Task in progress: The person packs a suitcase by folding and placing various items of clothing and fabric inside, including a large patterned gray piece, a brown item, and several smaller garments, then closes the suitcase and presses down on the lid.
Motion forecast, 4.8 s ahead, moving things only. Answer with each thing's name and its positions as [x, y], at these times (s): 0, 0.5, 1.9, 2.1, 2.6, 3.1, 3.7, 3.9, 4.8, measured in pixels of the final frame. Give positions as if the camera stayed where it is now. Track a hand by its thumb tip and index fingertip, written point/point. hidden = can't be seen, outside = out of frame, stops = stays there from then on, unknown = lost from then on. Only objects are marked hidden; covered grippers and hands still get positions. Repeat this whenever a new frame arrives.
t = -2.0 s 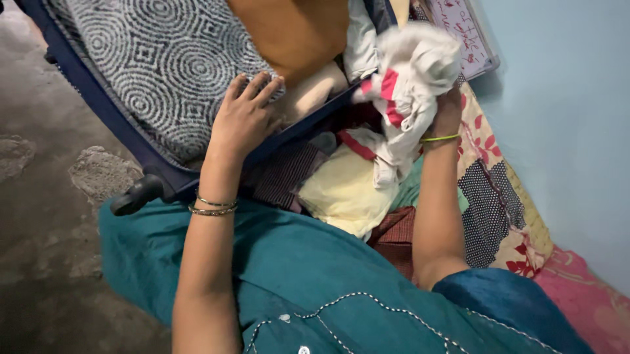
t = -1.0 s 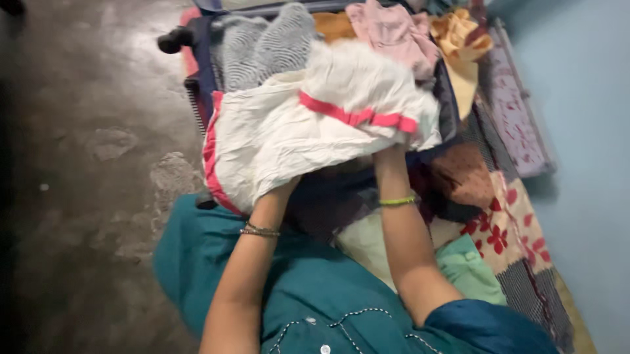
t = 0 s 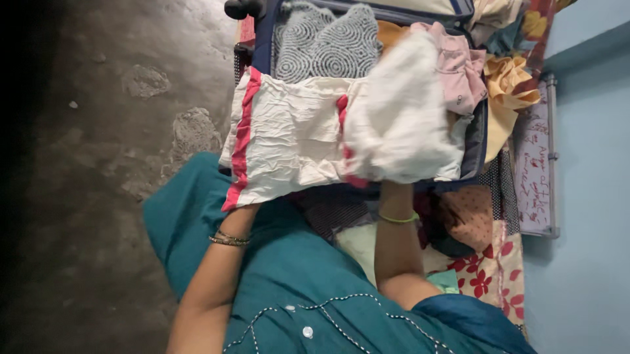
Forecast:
white garment with red trim: [340, 133] [298, 132] [499, 140] [508, 123] [487, 134] [489, 134] [490, 140] [490, 139] [471, 157]
left hand: [275, 143]/[281, 125] [283, 158]/[285, 137] [390, 197]/[405, 177] [376, 178]/[388, 162] [369, 175]/[387, 165] stops
right hand: [354, 116]/[361, 82] [328, 142]/[333, 120] [467, 166]/[501, 154] [471, 158]/[512, 132] [441, 169]/[478, 156] [458, 167]/[468, 158] [437, 174]/[454, 174] [471, 142]/[513, 132] [472, 137]/[481, 124]

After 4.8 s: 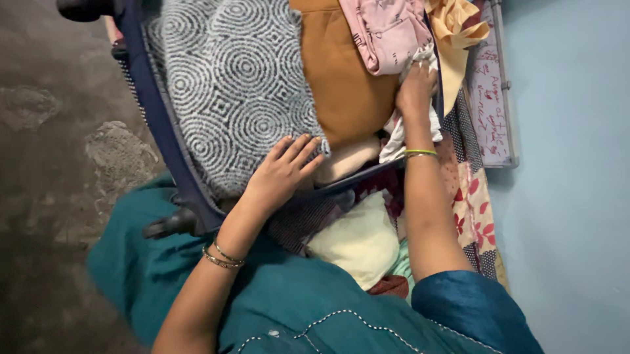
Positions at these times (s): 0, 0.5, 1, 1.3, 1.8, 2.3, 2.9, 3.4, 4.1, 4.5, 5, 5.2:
white garment with red trim: [411, 110] [404, 113] [425, 116] [423, 115] [406, 126] stops
orange polka-dot cloth: [447, 167] [447, 167] [447, 167] [447, 167] [447, 167] [440, 164] [452, 181] [506, 67] [327, 40] [322, 30] [336, 19] [329, 30]
left hand: [300, 173]/[320, 153] [305, 170]/[318, 147] [308, 171]/[321, 153] [305, 173]/[321, 154] [302, 171]/[320, 154] [298, 170]/[316, 154] [299, 165]/[314, 142] [294, 166]/[311, 144] [286, 166]/[304, 142] stops
right hand: [409, 82]/[415, 65] [403, 88]/[408, 70] [400, 103]/[408, 71] [374, 143]/[392, 110] [357, 181]/[372, 160] [416, 190]/[445, 169] [461, 163]/[478, 165] [548, 89]/[563, 84] [365, 88]/[376, 79] [357, 14]/outside [351, 54]/[337, 38] [347, 66]/[331, 50]

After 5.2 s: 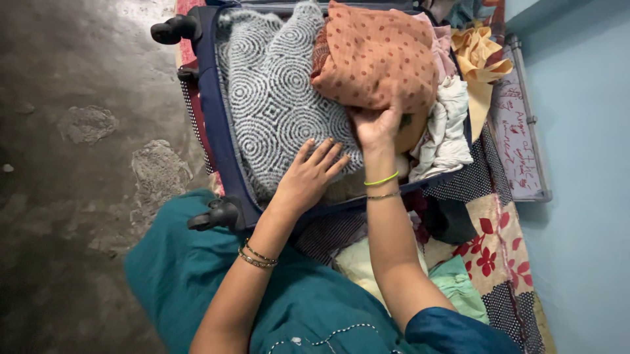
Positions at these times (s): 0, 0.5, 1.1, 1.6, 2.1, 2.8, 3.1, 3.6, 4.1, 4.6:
orange polka-dot cloth: [376, 59] [434, 34] [374, 61] [368, 62] [365, 56] [361, 72] [364, 74] [370, 69] [374, 59] [369, 75]
left hand: [328, 175]/[345, 154] [326, 175]/[344, 154] [326, 175]/[339, 157] [322, 171]/[341, 150] [378, 128]/[370, 87] [357, 51]/[330, 21] [349, 45]/[325, 22] [345, 44]/[325, 22] [349, 53]/[337, 23] [351, 134]/[344, 99]
right hand: [390, 89]/[375, 77] [447, 53]/[443, 26] [340, 78]/[322, 64] [356, 28]/[362, 13] [354, 24]/[359, 11] [366, 28]/[364, 25] [393, 20]/[385, 19] [396, 68]/[404, 49] [401, 60]/[408, 42] [422, 78]/[422, 69]

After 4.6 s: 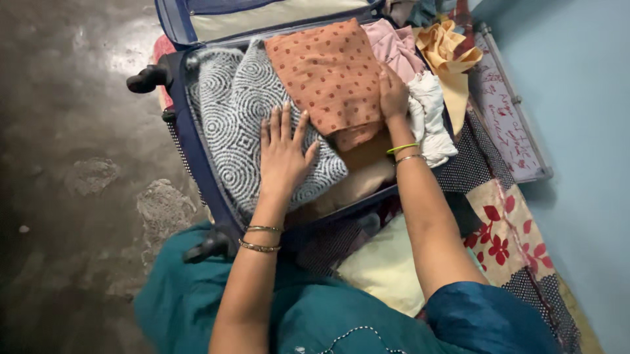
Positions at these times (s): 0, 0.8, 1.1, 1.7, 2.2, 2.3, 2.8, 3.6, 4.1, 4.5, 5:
orange polka-dot cloth: [327, 81] [309, 62] stops
pale yellow garment in plastic wrap: [384, 267] [384, 267] [384, 267] [393, 247] [297, 114] [260, 99] [228, 82] [212, 89] [217, 92] [224, 108] [238, 134]
left hand: [317, 144]/[303, 111] [314, 157]/[301, 131] [313, 158]/[301, 132] [308, 168]/[295, 141] [290, 175]/[279, 155] [292, 174]/[278, 157] [266, 158]/[267, 143] [215, 149]/[212, 118] [217, 150]/[211, 124] [223, 153]/[214, 132] [224, 173]/[212, 141]
right hand: [384, 73]/[382, 63] [372, 200]/[380, 180] [361, 256]/[359, 224] [408, 252]/[407, 235] [368, 44]/[363, 30] [302, 39]/[304, 32] [274, 56]/[275, 33] [223, 33]/[226, 30] [228, 36]/[227, 24] [292, 123]/[287, 93] [361, 197]/[358, 195]

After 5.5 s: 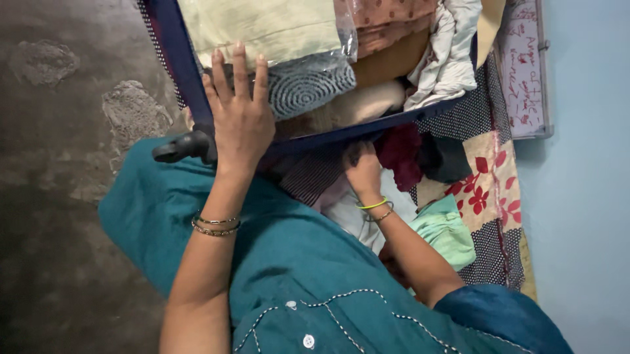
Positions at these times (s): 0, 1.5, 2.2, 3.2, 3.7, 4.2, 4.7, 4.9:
pink beanie with dark stripes: [317, 179] [336, 138] [332, 135] [388, 81] [376, 82] [396, 74] [418, 77] [418, 77]
light gray knit beanie: [366, 159] [366, 159] [366, 159] [366, 159] [366, 159] [366, 159] [352, 174] [343, 182]
left hand: [259, 97]/[259, 59] [294, 155]/[319, 139] [305, 145]/[297, 139] [357, 112]/[366, 81] [375, 122]/[371, 91] [385, 119]/[368, 97] [358, 134]/[365, 100] [355, 150]/[361, 112]
right hand: [344, 153]/[353, 147] [407, 99]/[396, 73] [368, 150]/[365, 124] [406, 71]/[415, 61] [389, 81]/[392, 88] [407, 73]/[408, 75] [365, 154]/[384, 141] [343, 177]/[350, 163]

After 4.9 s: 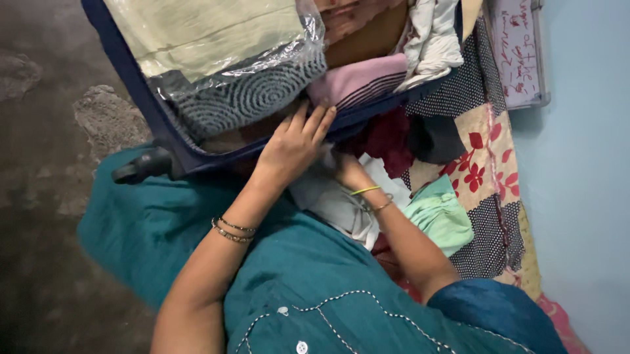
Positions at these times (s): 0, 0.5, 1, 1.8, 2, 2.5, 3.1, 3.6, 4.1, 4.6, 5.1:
light gray knit beanie: [323, 177] [357, 145] [287, 103] [291, 110] [293, 113] [349, 100] [364, 67] [363, 45] [365, 60] [375, 60] [375, 60]
left hand: [329, 146]/[331, 106] [252, 111]/[319, 126] [210, 98]/[279, 83] [241, 129]/[234, 123] [237, 135]/[248, 132] [275, 139]/[292, 121] [332, 107]/[345, 80] [344, 89]/[353, 55] [345, 94]/[354, 60] [339, 106]/[347, 69] [335, 108]/[345, 73]
right hand: [325, 169]/[331, 154] [439, 93]/[405, 73] [319, 155]/[337, 120] [293, 190]/[294, 159] [318, 158]/[304, 155] [409, 101]/[404, 83] [403, 39]/[413, 31] [352, 70]/[354, 34] [355, 75]/[354, 43] [378, 129]/[401, 116] [368, 131]/[390, 101]

